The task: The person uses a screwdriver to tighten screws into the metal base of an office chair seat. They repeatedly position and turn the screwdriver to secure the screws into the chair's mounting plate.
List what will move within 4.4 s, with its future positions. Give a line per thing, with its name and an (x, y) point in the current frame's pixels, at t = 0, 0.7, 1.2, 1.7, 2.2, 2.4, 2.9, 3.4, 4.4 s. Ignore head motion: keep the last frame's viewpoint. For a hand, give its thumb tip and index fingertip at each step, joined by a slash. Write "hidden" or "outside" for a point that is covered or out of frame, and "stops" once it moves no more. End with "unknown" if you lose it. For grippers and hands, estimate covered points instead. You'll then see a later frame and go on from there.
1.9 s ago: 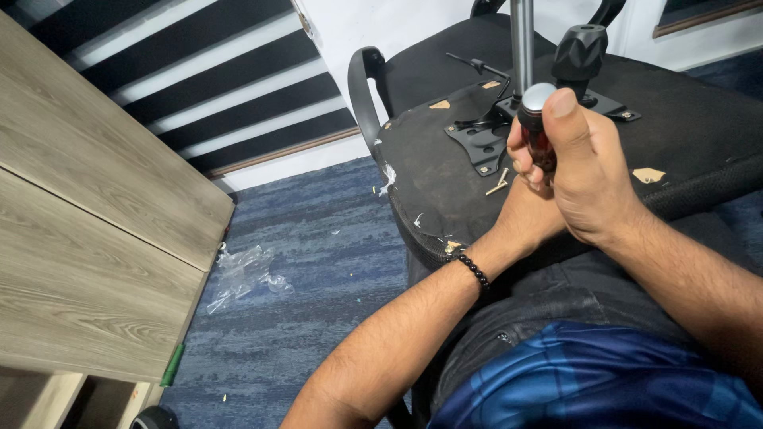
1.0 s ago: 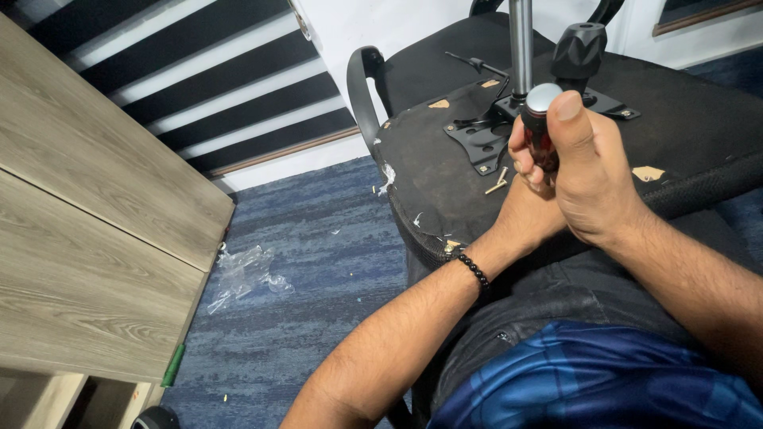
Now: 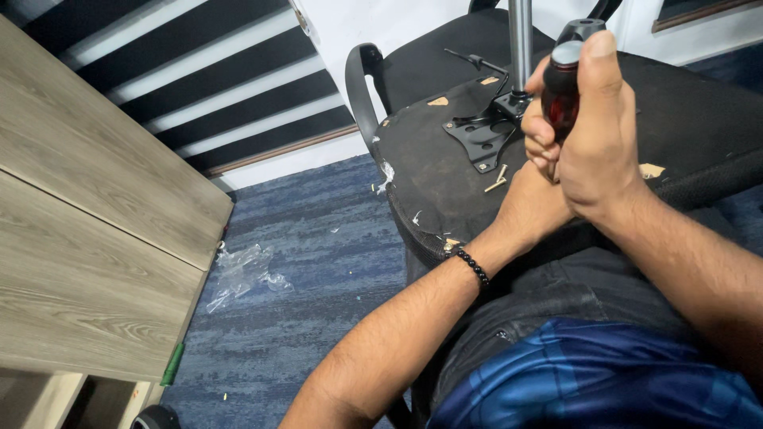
red and black screwdriver: (559, 116) (545, 127) (549, 128) (549, 130) (547, 132) (547, 133) (547, 134) (547, 136) (542, 138)
left hand: (591, 181)/(583, 174) (590, 186)/(577, 192) (591, 188)/(578, 188) (593, 190)/(579, 186) (591, 190)/(577, 191) (592, 190)/(578, 189) (590, 188)/(579, 181) (591, 187)/(578, 178) (587, 183)/(573, 158)
right hand: (607, 50)/(538, 104) (559, 58)/(524, 131) (577, 60)/(531, 128) (578, 64)/(531, 133) (576, 74)/(528, 139) (578, 71)/(528, 138) (577, 71)/(527, 136) (578, 79)/(525, 139) (582, 87)/(523, 148)

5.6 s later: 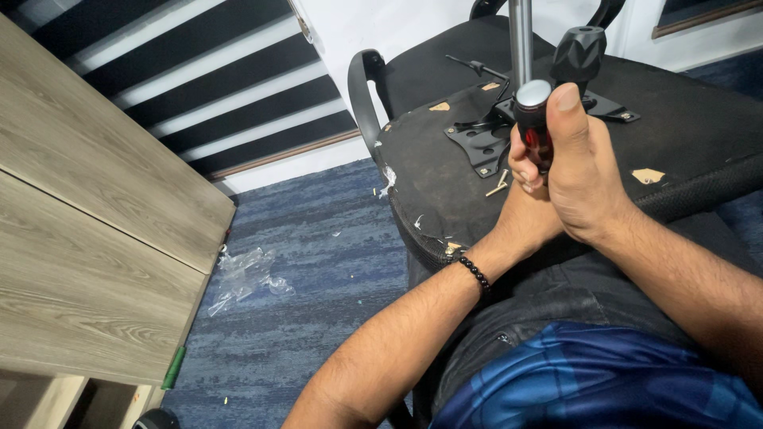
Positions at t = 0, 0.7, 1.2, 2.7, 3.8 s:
left hand: (588, 191)/(576, 172) (590, 193)/(578, 168) (592, 191)/(580, 168) (583, 191)/(572, 189) (589, 193)/(574, 193)
right hand: (574, 100)/(523, 158) (578, 109)/(523, 161) (579, 109)/(522, 162) (586, 93)/(534, 134) (550, 81)/(526, 121)

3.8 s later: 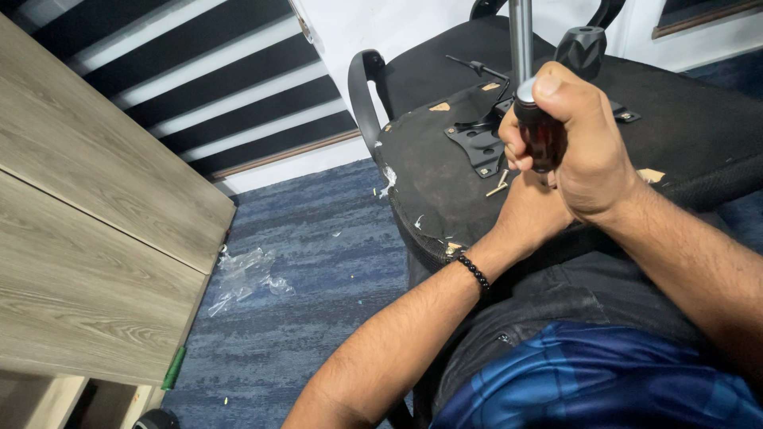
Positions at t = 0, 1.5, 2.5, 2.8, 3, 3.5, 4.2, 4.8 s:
red and black screwdriver: (542, 143) hidden (523, 144) (522, 152) (522, 157) (520, 167) (521, 173) (523, 174)
left hand: (590, 192)/(575, 193) (587, 191)/(579, 187) (586, 202)/(575, 173) (585, 200)/(573, 169) (586, 191)/(576, 169) (586, 183)/(588, 164) (584, 183)/(592, 165) (587, 184)/(594, 165)
right hand: (552, 81)/(528, 121) (499, 100)/(504, 143) (482, 142)/(494, 171) (480, 151)/(490, 177) (480, 157)/(489, 180) (475, 166)/(486, 184) (477, 175)/(486, 189) (480, 175)/(489, 190)

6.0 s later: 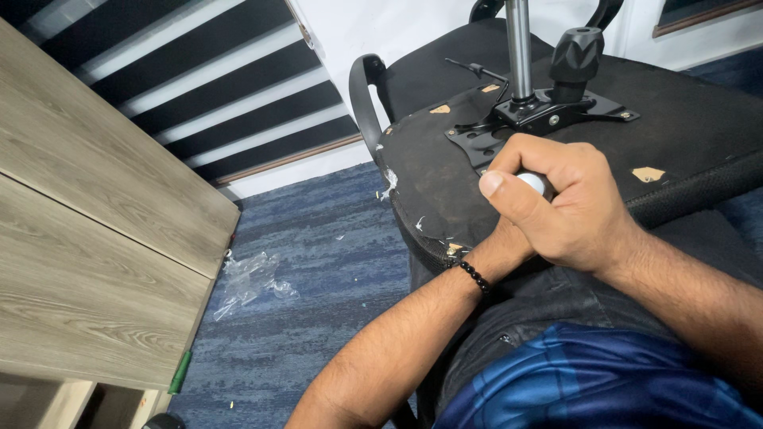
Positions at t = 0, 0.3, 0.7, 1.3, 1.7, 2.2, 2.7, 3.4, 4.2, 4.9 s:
red and black screwdriver: (533, 184) (532, 183) (533, 183) (532, 186) (533, 188) (533, 186) (534, 182) (494, 148) (546, 105) (545, 107)
left hand: (581, 199)/(582, 178) (580, 198)/(582, 176) (572, 195)/(584, 167) (562, 190)/(584, 174) (573, 205)/(585, 176) (573, 201)/(584, 178) (572, 198)/(582, 173) (586, 195)/(579, 176) (584, 182)/(579, 186) (579, 182)/(577, 193)
right hand: (490, 185)/(499, 198) (490, 183)/(499, 197) (490, 184)/(499, 198) (489, 186)/(498, 200) (491, 188)/(499, 202) (492, 188)/(500, 200) (491, 182)/(497, 194) (482, 104)/(477, 165) (507, 74)/(530, 70) (516, 82)/(557, 57)

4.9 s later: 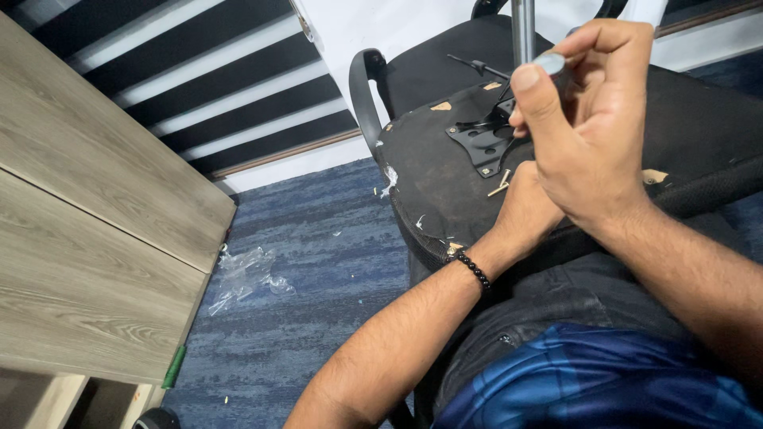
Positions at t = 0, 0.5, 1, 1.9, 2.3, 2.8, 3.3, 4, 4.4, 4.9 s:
red and black screwdriver: (553, 105) (537, 121) (534, 117) (551, 101) (542, 117) (546, 104) (551, 96) (567, 92) (550, 88) (540, 101)
left hand: (582, 181)/(580, 193) (574, 166)/(577, 177) (581, 178)/(576, 182) (581, 168)/(581, 186) (569, 160)/(572, 187) (568, 154)/(572, 166) (570, 145)/(569, 154) (569, 147)/(581, 174) (566, 148)/(571, 174) (567, 156)/(571, 179)
right hand: (524, 78)/(566, 53) (536, 82)/(535, 57) (524, 87)/(534, 53) (521, 76)/(547, 51) (537, 73)/(529, 31) (513, 76)/(518, 43) (532, 88)/(560, 21) (535, 90)/(564, 60) (538, 104)/(565, 69) (529, 130)/(549, 107)

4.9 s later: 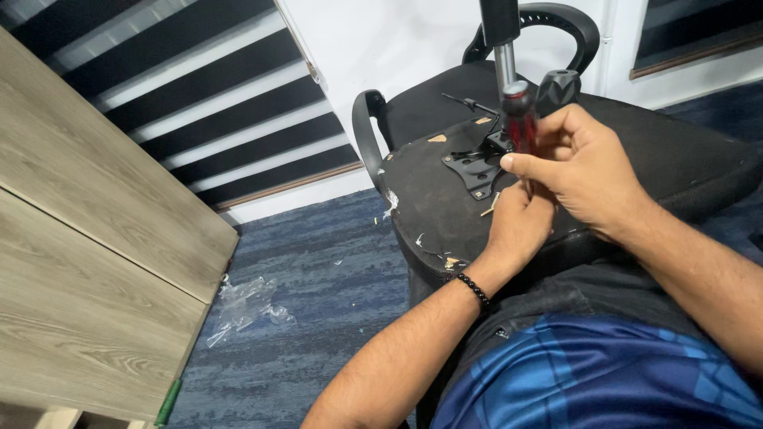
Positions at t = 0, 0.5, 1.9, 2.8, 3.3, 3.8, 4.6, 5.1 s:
red and black screwdriver: (522, 136) (532, 140) (537, 140) (526, 140) (499, 155) (530, 145) (549, 146) (552, 139)
left hand: (548, 184)/(553, 204) (555, 189)/(557, 209) (555, 190)/(557, 197) (552, 193)/(555, 202) (548, 191)/(551, 197) (553, 193)/(549, 198) stops
right hand: (512, 161)/(529, 141) (516, 167)/(514, 148) (518, 175)/(512, 155) (524, 174)/(523, 144) (523, 171)/(511, 146) (529, 171)/(534, 143) (524, 173)/(539, 151) (530, 165)/(541, 147)

